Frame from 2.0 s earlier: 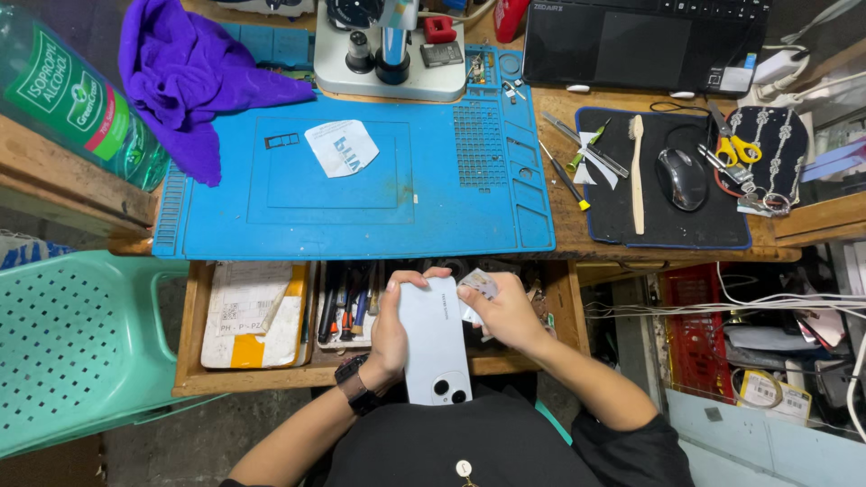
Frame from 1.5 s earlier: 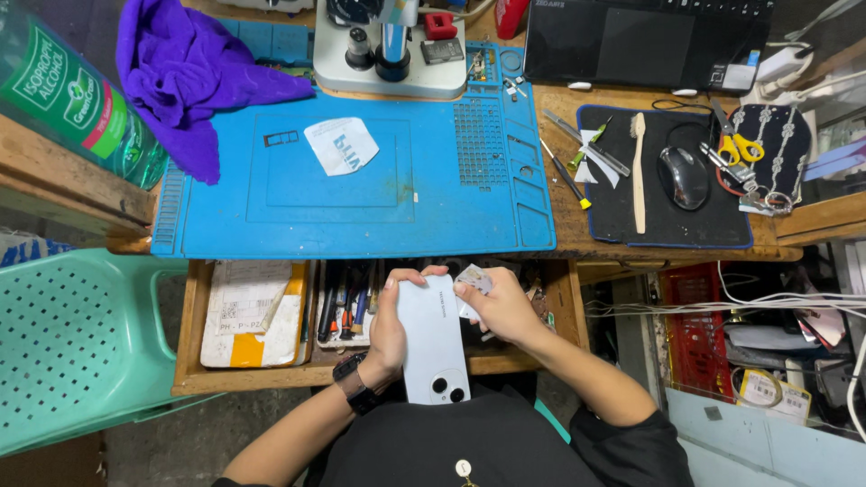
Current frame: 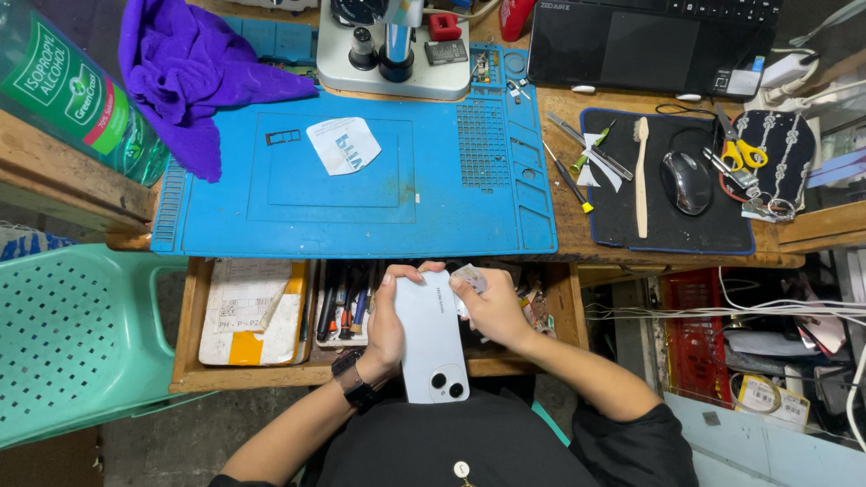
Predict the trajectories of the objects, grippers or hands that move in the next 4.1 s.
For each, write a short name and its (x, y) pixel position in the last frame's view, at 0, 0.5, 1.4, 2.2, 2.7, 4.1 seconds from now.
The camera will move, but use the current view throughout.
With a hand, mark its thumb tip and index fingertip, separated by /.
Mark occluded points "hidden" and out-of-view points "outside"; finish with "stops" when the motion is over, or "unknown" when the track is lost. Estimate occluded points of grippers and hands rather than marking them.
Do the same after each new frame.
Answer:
pale blue smartphone: (432, 335) (438, 343) (441, 344) (450, 347) (452, 348) (457, 349)
thin plastic pry card with dark lettering: (467, 283) (476, 288) (483, 294) (502, 311) stops
left hand: (389, 274)/(419, 284) (402, 280)/(430, 291) (410, 280)/(443, 290) (432, 280)/(488, 323) (440, 279)/(490, 332) (457, 280)/(498, 339)
right hand: (451, 279)/(450, 294) (460, 286)/(472, 301) (468, 291)/(480, 301) (491, 297)/(494, 307) stops

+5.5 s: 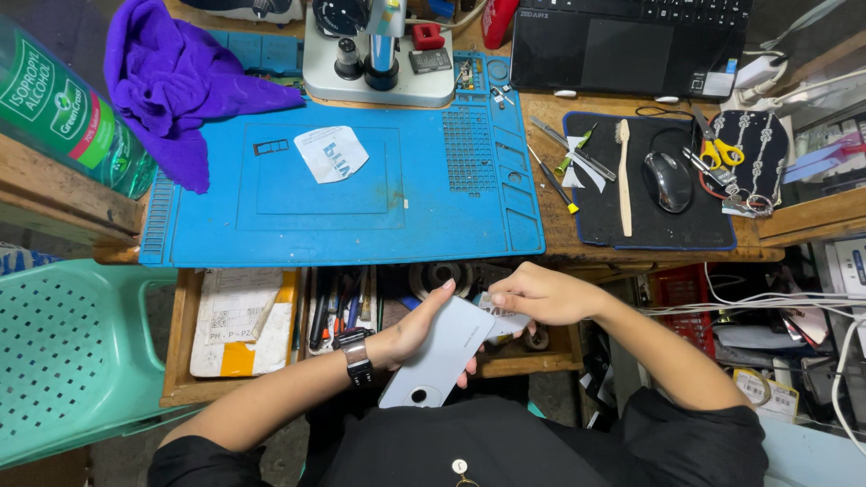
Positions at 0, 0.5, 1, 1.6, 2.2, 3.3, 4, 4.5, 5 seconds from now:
pale blue smartphone: (438, 352) (436, 355) (438, 355) (440, 356) (438, 355) (443, 347) (443, 328) (439, 323) (431, 328)
thin plastic pry card with dark lettering: (502, 315) (498, 315) (497, 316) (494, 313) (490, 309) (531, 319) (516, 311) (507, 286) (494, 301)
left hand: (448, 280)/(478, 347) (441, 283)/(477, 345) (441, 285)/(480, 347) (442, 287)/(480, 348) (440, 286)/(481, 346) (407, 294)/(480, 313) (383, 281)/(473, 289) (386, 270)/(462, 273) (381, 261)/(450, 267)
right hand: (493, 298)/(497, 320) (501, 312)/(497, 314) (515, 316)/(497, 311) (506, 311)/(490, 307) (509, 306)/(492, 302) (514, 315)/(516, 307) (504, 307)/(514, 312) (492, 298)/(494, 282) (480, 318)/(477, 315)

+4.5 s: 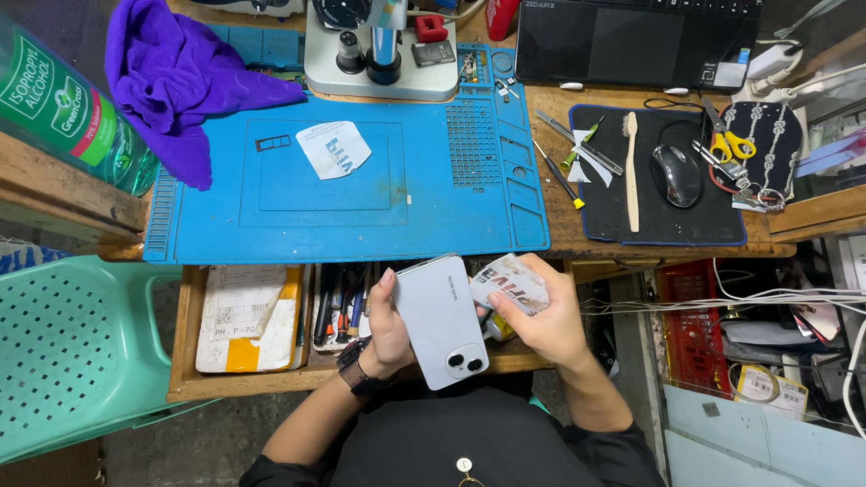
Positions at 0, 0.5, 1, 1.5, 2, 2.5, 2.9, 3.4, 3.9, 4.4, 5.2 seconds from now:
pale blue smartphone: (440, 322) (432, 327) (430, 348) (424, 344) (422, 347) (428, 352) (428, 350) (424, 290) (414, 187) (435, 132) (426, 134)
thin plastic pry card with dark lettering: (509, 285) (495, 300) (491, 329) (487, 320) (483, 334) (486, 340) (488, 341) (495, 281) (478, 180) (503, 143) (481, 152)
left hand: (387, 269)/(463, 271) (381, 260)/(451, 265) (388, 283)/(458, 288) (378, 283)/(451, 286) (379, 288)/(447, 293) (389, 293)/(451, 303) (391, 291)/(451, 303) (376, 242)/(452, 246) (367, 132)/(441, 138) (456, 126)/(461, 118) (440, 125)/(439, 118)
right hand: (493, 297)/(495, 281) (481, 317)/(478, 314) (476, 348)/(471, 337) (476, 337)/(470, 333) (468, 345)/(463, 345) (471, 353)/(474, 362) (471, 356)/(473, 363) (527, 279)/(489, 257) (464, 183)/(455, 184) (483, 148)/(479, 148) (463, 159)/(466, 153)

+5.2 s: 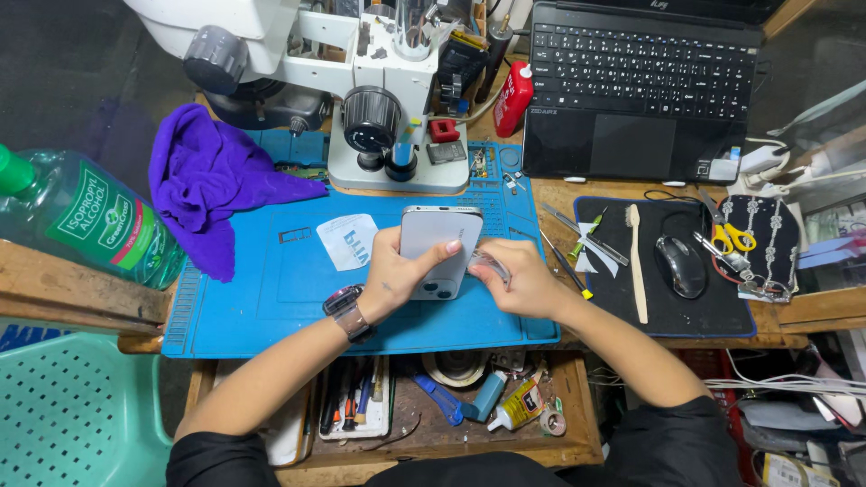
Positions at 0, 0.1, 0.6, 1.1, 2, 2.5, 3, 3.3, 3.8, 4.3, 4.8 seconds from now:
pale blue smartphone: (440, 252) (440, 251) (441, 253) (437, 254) (443, 283) (457, 313) (457, 328) (454, 325) (463, 314) (471, 314) (491, 300)
thin plastic pry card with dark lettering: (491, 264) (492, 265) (496, 265) (490, 267) (501, 282) (513, 311) (510, 325) (513, 322) (557, 331) (546, 330) (564, 314)
left hand: (453, 246)/(452, 236) (453, 249)/(454, 238) (455, 252)/(455, 239) (453, 249)/(454, 236) (413, 269)/(476, 232) (433, 335)/(491, 302) (442, 369)/(490, 315) (442, 368)/(489, 316) (454, 353)/(498, 304) (456, 350)/(504, 306) (465, 314)/(508, 279)
right hand: (474, 270)/(477, 265) (475, 268)/(476, 262) (478, 272)/(471, 263) (473, 271)/(472, 264) (482, 286)/(481, 276) (494, 313)/(488, 307) (494, 327)/(497, 318) (499, 325)/(498, 314) (538, 332)/(535, 301) (527, 337)/(523, 299) (546, 312)/(543, 295)

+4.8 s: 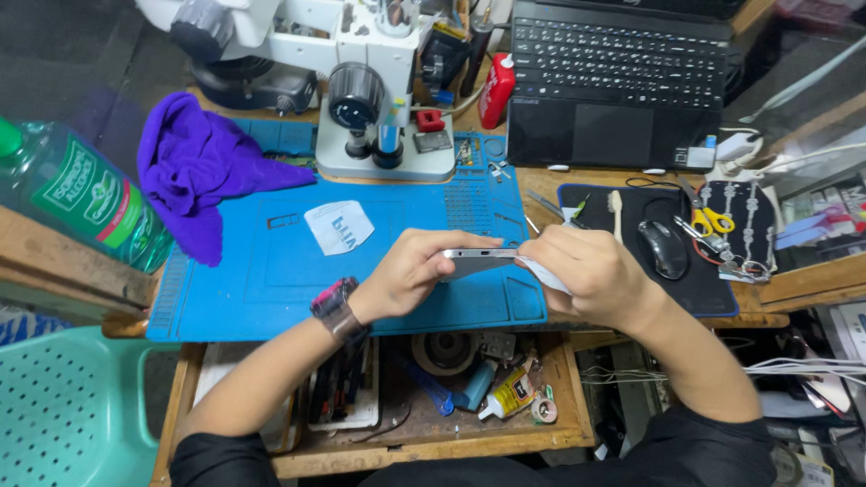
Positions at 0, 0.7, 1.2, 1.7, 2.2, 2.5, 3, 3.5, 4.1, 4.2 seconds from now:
pale blue smartphone: (474, 260) (453, 266) (441, 266) (439, 265) (436, 268) (435, 265) (427, 261) stops
thin plastic pry card with dark lettering: (544, 273) (543, 268) (535, 267) (527, 261) (522, 256) (526, 254) (510, 255) (507, 254) stops
left hand: (448, 267)/(490, 245) (509, 293)/(478, 216) (461, 290)/(467, 214) (456, 296)/(463, 213) (453, 300)/(465, 217) (465, 296)/(466, 215) (460, 289)/(453, 220) stops
right hand: (528, 273)/(523, 256) (532, 256)/(530, 260) (521, 256)/(520, 263) (513, 253)/(511, 262) (510, 250)/(507, 257) (511, 252)/(513, 264) (495, 252)/(499, 266) stops

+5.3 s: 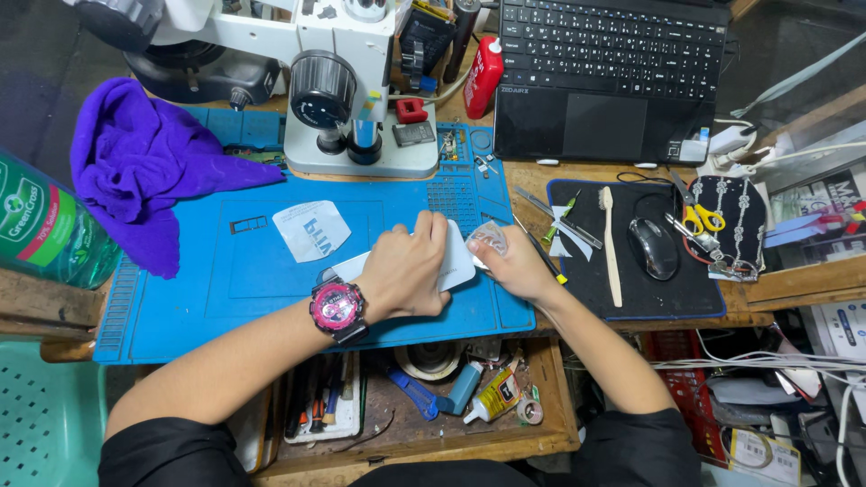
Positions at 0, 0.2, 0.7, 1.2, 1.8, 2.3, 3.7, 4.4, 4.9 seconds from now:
thin plastic pry card with dark lettering: (486, 242) (486, 241) (499, 263) (501, 270) (501, 280) (493, 266) (486, 253) (485, 229) (485, 229)
left hand: (441, 291)/(431, 229) (441, 293)/(433, 232) (446, 306)/(446, 232) (446, 308)/(445, 232) (446, 301)/(442, 236) (437, 303)/(442, 230) (436, 296)/(434, 230) (436, 285)/(434, 201) (440, 283)/(416, 226)
right hand: (471, 245)/(474, 259) (469, 246)/(479, 261) (481, 260)/(488, 277) (482, 264)/(491, 283) (484, 276)/(484, 293) (475, 258)/(480, 274) (468, 248)/(474, 262) (488, 81)/(525, 60) (479, 80)/(502, 68)

